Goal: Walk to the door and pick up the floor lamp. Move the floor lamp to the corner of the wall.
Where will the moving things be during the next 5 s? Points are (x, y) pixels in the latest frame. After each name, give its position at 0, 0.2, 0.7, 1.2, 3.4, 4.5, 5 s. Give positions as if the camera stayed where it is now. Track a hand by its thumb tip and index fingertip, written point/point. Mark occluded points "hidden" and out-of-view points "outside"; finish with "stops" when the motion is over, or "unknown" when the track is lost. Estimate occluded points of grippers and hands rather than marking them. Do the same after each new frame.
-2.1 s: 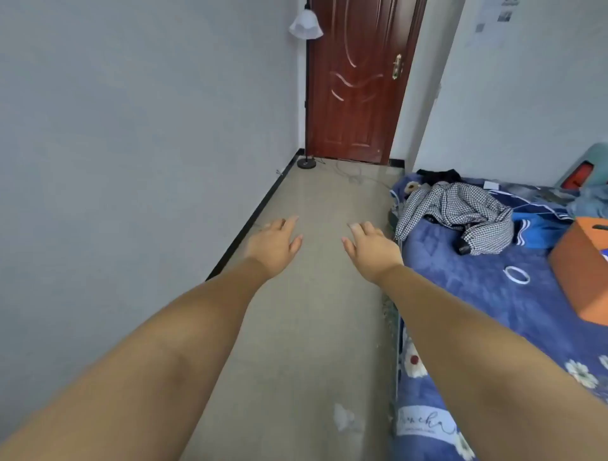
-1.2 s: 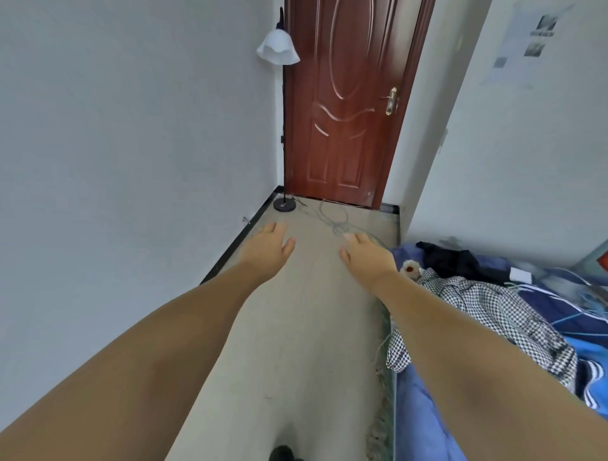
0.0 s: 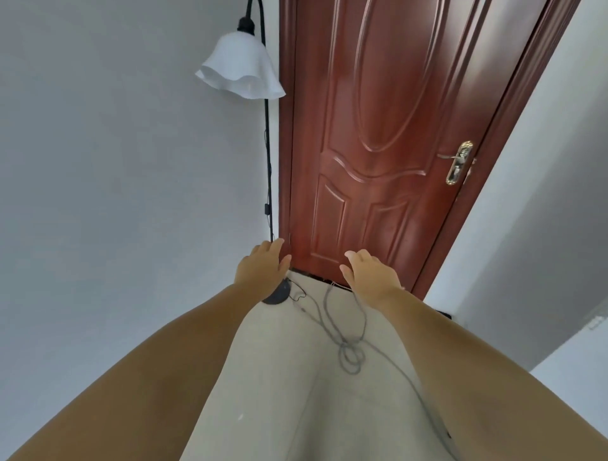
black floor lamp with white shade: (268, 171) (268, 171) (268, 171) (268, 171) (252, 179) (117, 297) hidden
black lamp cord with switch and plug: (267, 209) (267, 209) (267, 209) (267, 209) (261, 181) (109, 286) outside
left hand: (287, 255)/(280, 240) (307, 214)/(302, 205) (307, 188)/(301, 186) (281, 210)/(276, 214) (269, 182)/(271, 189) (152, 291)/(167, 292) outside
right hand: (343, 265)/(348, 256) (355, 218)/(359, 212) (338, 189)/(339, 188) (299, 211)/(299, 212) (268, 211)/(270, 207) (182, 340)/(195, 344) unknown

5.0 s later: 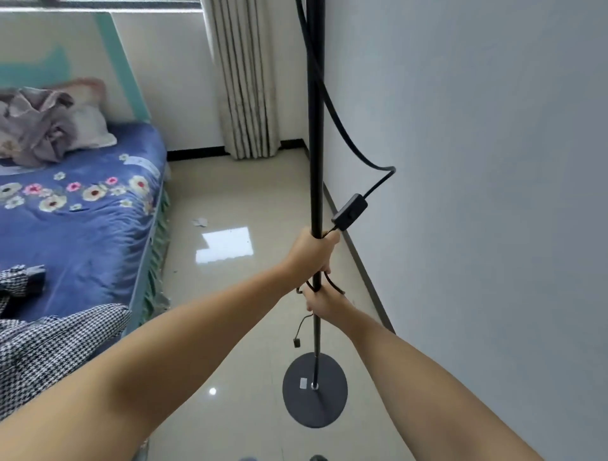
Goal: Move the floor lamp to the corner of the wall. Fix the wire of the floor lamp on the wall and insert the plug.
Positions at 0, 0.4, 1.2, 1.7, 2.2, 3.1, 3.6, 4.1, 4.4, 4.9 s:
black floor lamp with white shade: (316, 200) (245, 110) (235, 39) (253, 23) (282, 47) (284, 81) (283, 91) stops
black lamp cord with switch and plug: (350, 212) (275, 129) (256, 59) (271, 44) (293, 66) (295, 96) (298, 113) (303, 115) (310, 109) (314, 109)
left hand: (333, 240)/(327, 251) (267, 147)/(260, 150) (249, 62)/(244, 56) (260, 43)/(254, 40) (284, 62)/(278, 58) (292, 82)/(291, 85) (288, 98)/(290, 102) (304, 103)/(306, 104) (306, 101)/(308, 104) (314, 107)/(315, 113)

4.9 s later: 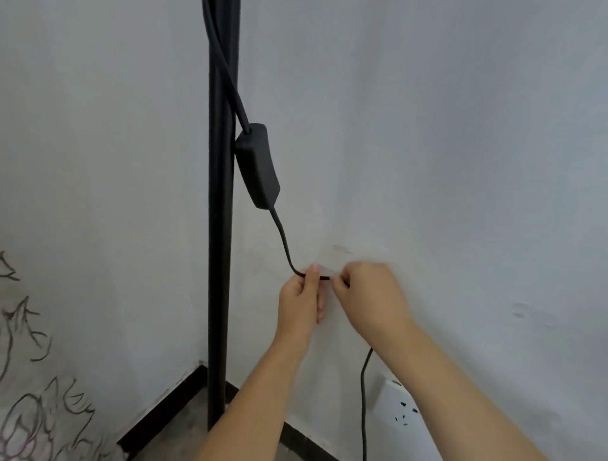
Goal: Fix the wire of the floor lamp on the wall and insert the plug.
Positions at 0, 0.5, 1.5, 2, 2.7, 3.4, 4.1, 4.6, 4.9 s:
black lamp cord with switch and plug: (324, 278) (334, 277) (472, 306) (473, 301) (531, 311) (526, 310) (525, 302) (531, 287) (547, 284)
left hand: (315, 264)/(328, 290) (321, 251)/(321, 283) (425, 288)/(449, 322) (428, 286)/(456, 318) (507, 364)/(501, 397) (537, 402)/(538, 435) outside outside outside
right hand: (338, 271)/(354, 296) (350, 287)/(343, 311) (544, 316)/(554, 349) (551, 297)/(576, 335) (534, 441)/outside (562, 435)/outside (473, 456)/outside outside outside

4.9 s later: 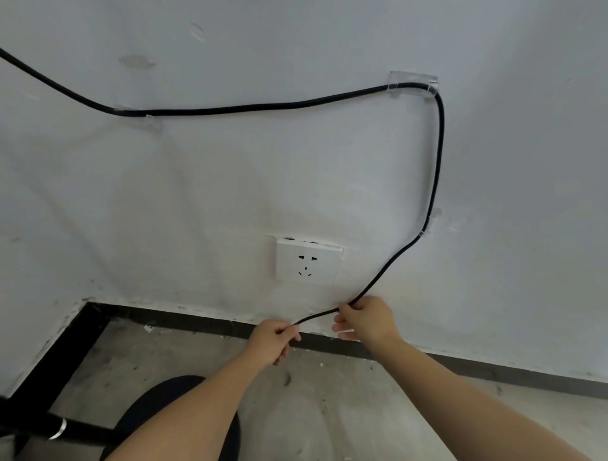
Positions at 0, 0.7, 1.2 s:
left hand: (296, 326)/(300, 341) (313, 319)/(306, 325) (286, 319)/(280, 318)
right hand: (341, 303)/(339, 314) (383, 312)/(381, 330) (372, 311)/(377, 317)

